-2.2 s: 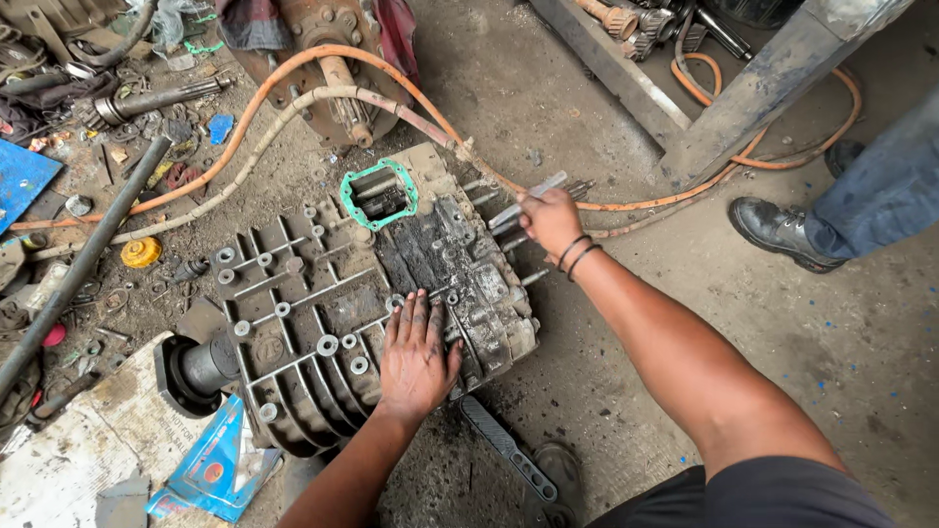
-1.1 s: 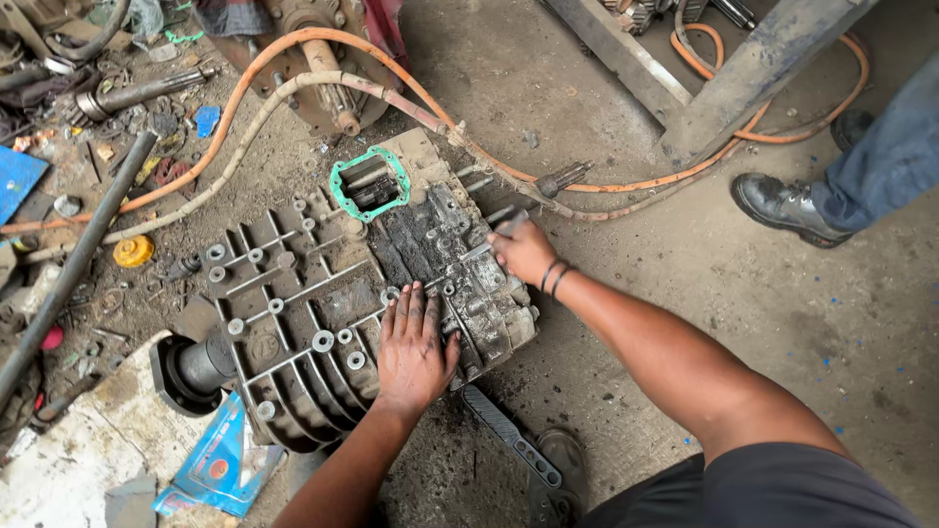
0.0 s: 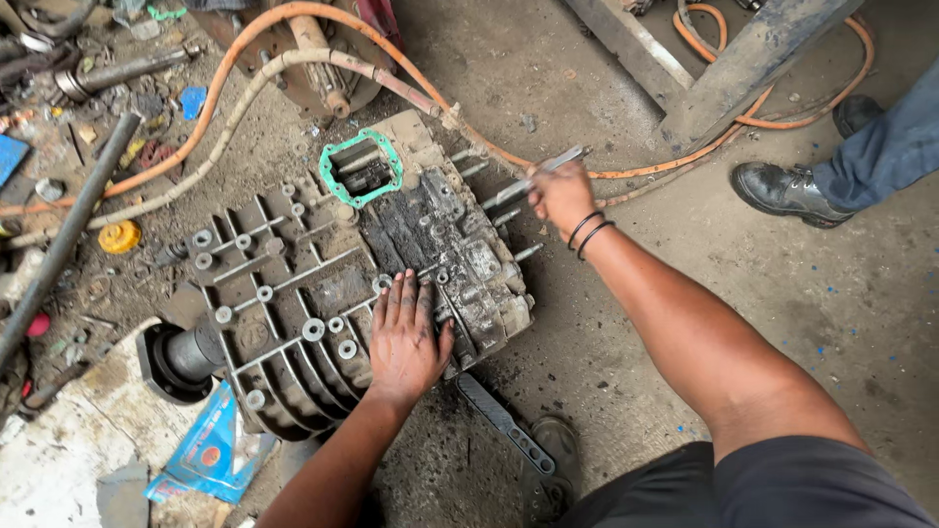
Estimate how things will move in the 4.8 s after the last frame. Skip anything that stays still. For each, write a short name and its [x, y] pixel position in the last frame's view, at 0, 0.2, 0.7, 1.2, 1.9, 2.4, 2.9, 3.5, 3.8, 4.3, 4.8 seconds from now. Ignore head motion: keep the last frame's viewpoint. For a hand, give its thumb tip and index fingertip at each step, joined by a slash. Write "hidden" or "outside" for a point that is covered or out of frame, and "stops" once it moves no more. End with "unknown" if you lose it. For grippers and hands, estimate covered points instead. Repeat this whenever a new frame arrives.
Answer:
flat metal scraper blade: [531, 179] [508, 198] [515, 198] [539, 164] [516, 186] [492, 206] [506, 211] [516, 187] [518, 191] [529, 169] [509, 202]
right hand: [523, 179]/[526, 188] [502, 199]/[505, 206] [515, 190]/[513, 201] [528, 167]/[530, 179] [504, 193]/[504, 204] [481, 216]/[487, 223] [502, 200]/[509, 206] [506, 190]/[514, 203] [519, 177]/[522, 185] [524, 173]/[529, 185] [504, 190]/[507, 198]

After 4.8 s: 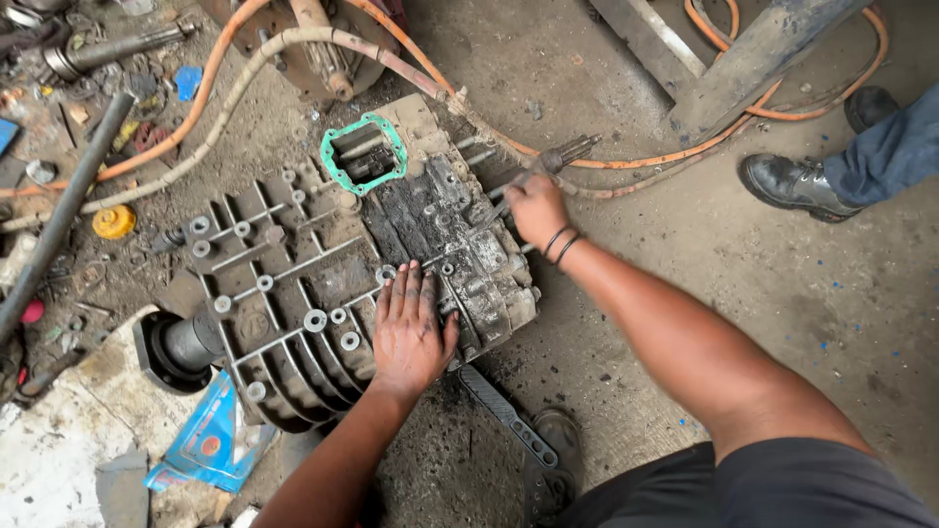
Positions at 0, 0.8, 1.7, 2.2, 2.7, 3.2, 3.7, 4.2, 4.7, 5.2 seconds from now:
flat metal scraper blade: [514, 192] [525, 175] [534, 169] [529, 169] [516, 177] [515, 190] [514, 168] [529, 165] [516, 185] [521, 195]
right hand: [509, 181]/[511, 188] [497, 181]/[508, 193] [515, 180]/[524, 194] [519, 169]/[526, 188] [512, 174]/[515, 187] [507, 184]/[514, 191] [508, 171]/[522, 188] [523, 167]/[530, 182] [518, 175]/[526, 189] [522, 191]/[533, 196]

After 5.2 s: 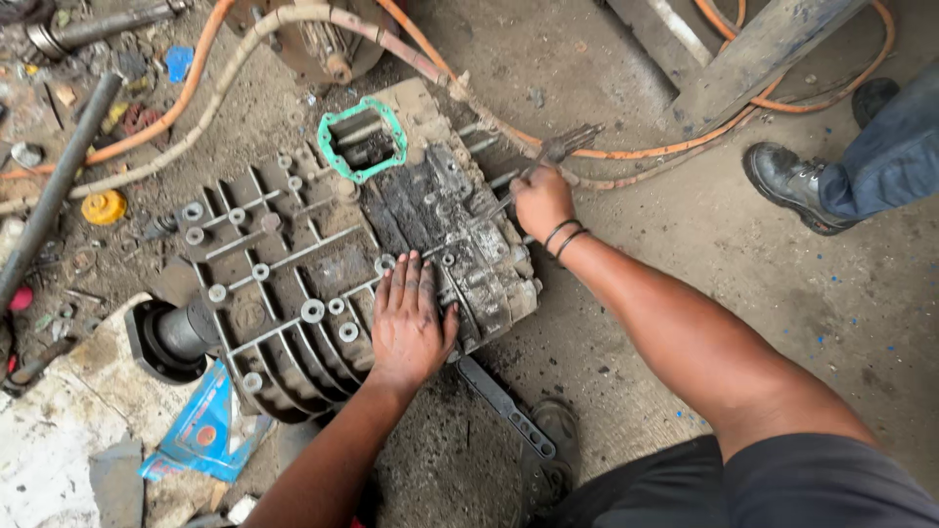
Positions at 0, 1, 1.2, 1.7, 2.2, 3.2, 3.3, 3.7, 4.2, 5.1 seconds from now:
flat metal scraper blade: [518, 182] [469, 215] [486, 242] [475, 224] [433, 210] [471, 218] [468, 219] [473, 214] [483, 207] [470, 214]
left hand: [450, 303]/[423, 261] [439, 279]/[419, 252] [466, 293]/[463, 270] [496, 244]/[476, 202] [431, 206]/[438, 210] [447, 241]/[451, 235] [444, 237]/[459, 228] [468, 233]/[461, 241] [475, 227]/[467, 234] [472, 236]/[469, 245]
right hand: [519, 177]/[530, 183] [461, 232]/[483, 248] [474, 258]/[491, 265] [490, 213]/[499, 214] [482, 215]/[497, 204] [483, 257]/[492, 216] [487, 258]/[501, 208] [511, 222]/[510, 202] stops

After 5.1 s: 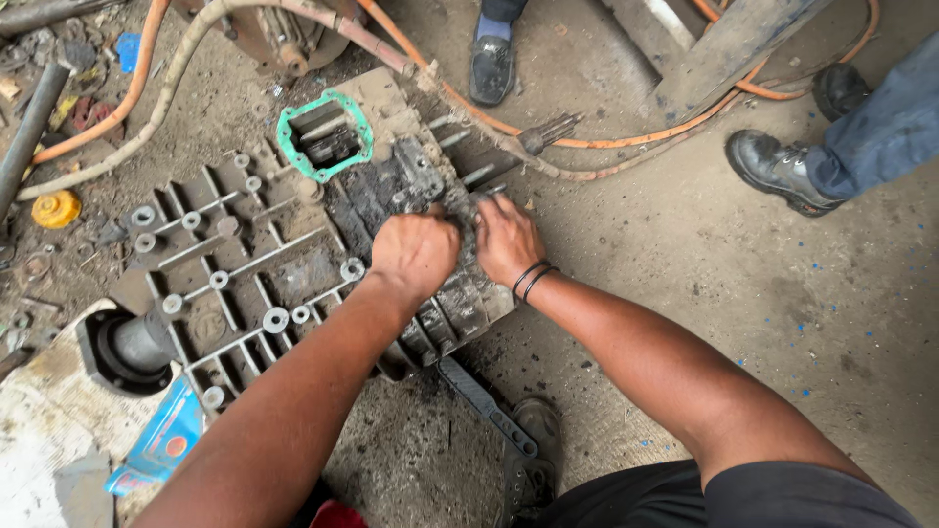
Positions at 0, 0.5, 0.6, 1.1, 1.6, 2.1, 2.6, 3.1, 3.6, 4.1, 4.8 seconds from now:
flat metal scraper blade: [439, 213] [451, 213] [432, 210] [430, 202] [442, 200] [444, 190] [447, 201] [439, 208] [445, 198] [452, 202] [416, 228]
left hand: [441, 237]/[440, 245] [446, 236]/[449, 241] [433, 233]/[430, 238] [427, 221]/[420, 236] [439, 224]/[436, 231] [442, 214]/[436, 223] [448, 220]/[444, 231] [440, 231]/[435, 239] [446, 222]/[441, 233] [458, 221]/[451, 232] [417, 222]/[417, 234]

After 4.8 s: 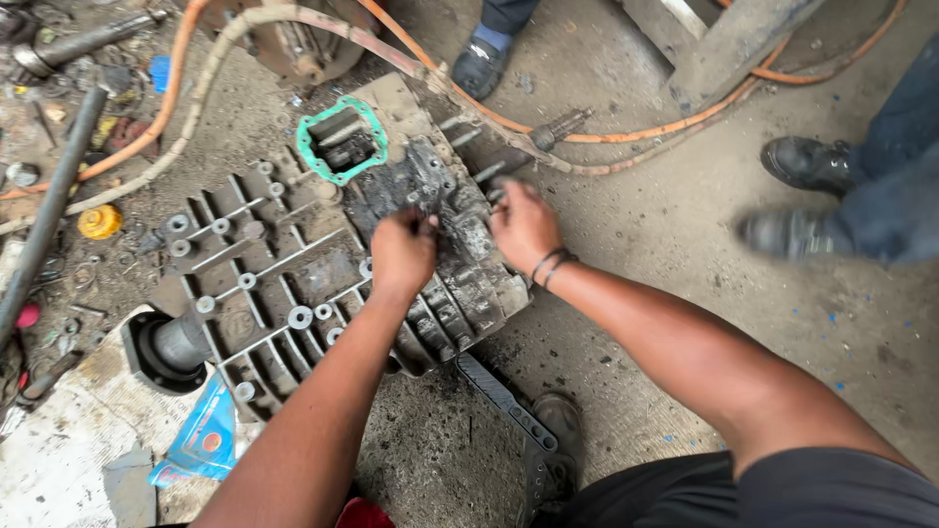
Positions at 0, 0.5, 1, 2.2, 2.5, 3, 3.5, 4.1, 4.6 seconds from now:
flat metal scraper blade: [431, 224] [517, 234] [509, 217] [504, 217] [503, 216] [495, 208] [501, 205] [506, 221] [497, 215]
left hand: [432, 219]/[432, 231] [453, 256]/[459, 250] [431, 248]/[394, 215] [443, 252]/[400, 218] stops
right hand: [501, 210]/[501, 187] [507, 212]/[506, 220] [527, 210]/[513, 209] [527, 215]/[519, 210] [506, 214]/[512, 217] [509, 210]/[504, 210] [530, 205]/[521, 203] [514, 224]/[514, 227] [500, 213]/[507, 211]

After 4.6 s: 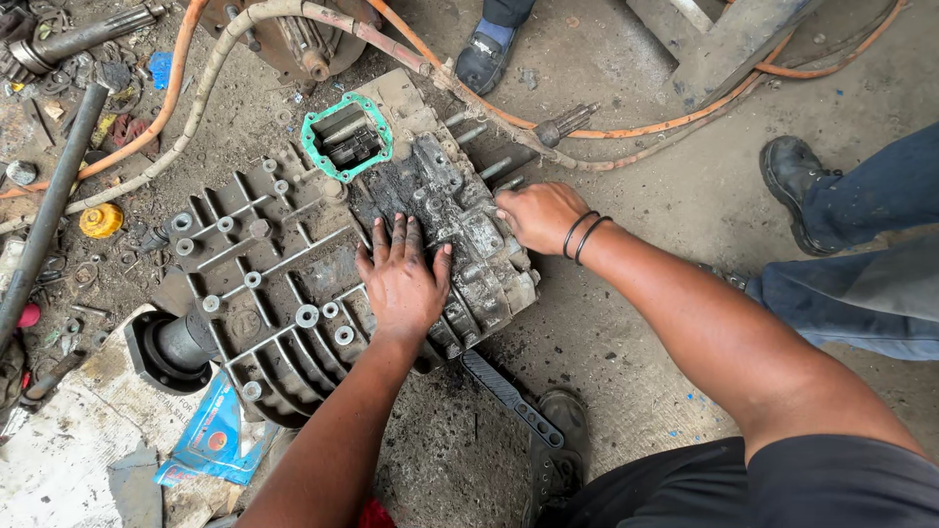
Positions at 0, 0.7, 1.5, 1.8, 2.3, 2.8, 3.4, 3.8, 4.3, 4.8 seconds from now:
flat metal scraper blade: [500, 214] [493, 214] [504, 226] [503, 213] [508, 232] [519, 235] [522, 237] [511, 239] [505, 219] [502, 219]
right hand: [504, 212]/[511, 210] [496, 213]/[503, 212] [533, 234]/[523, 225] [520, 211]/[517, 213] [526, 240]/[520, 230] [537, 247]/[522, 231] [544, 252]/[527, 240] [530, 249]/[518, 245] [531, 227]/[525, 219] [513, 234]/[512, 216]

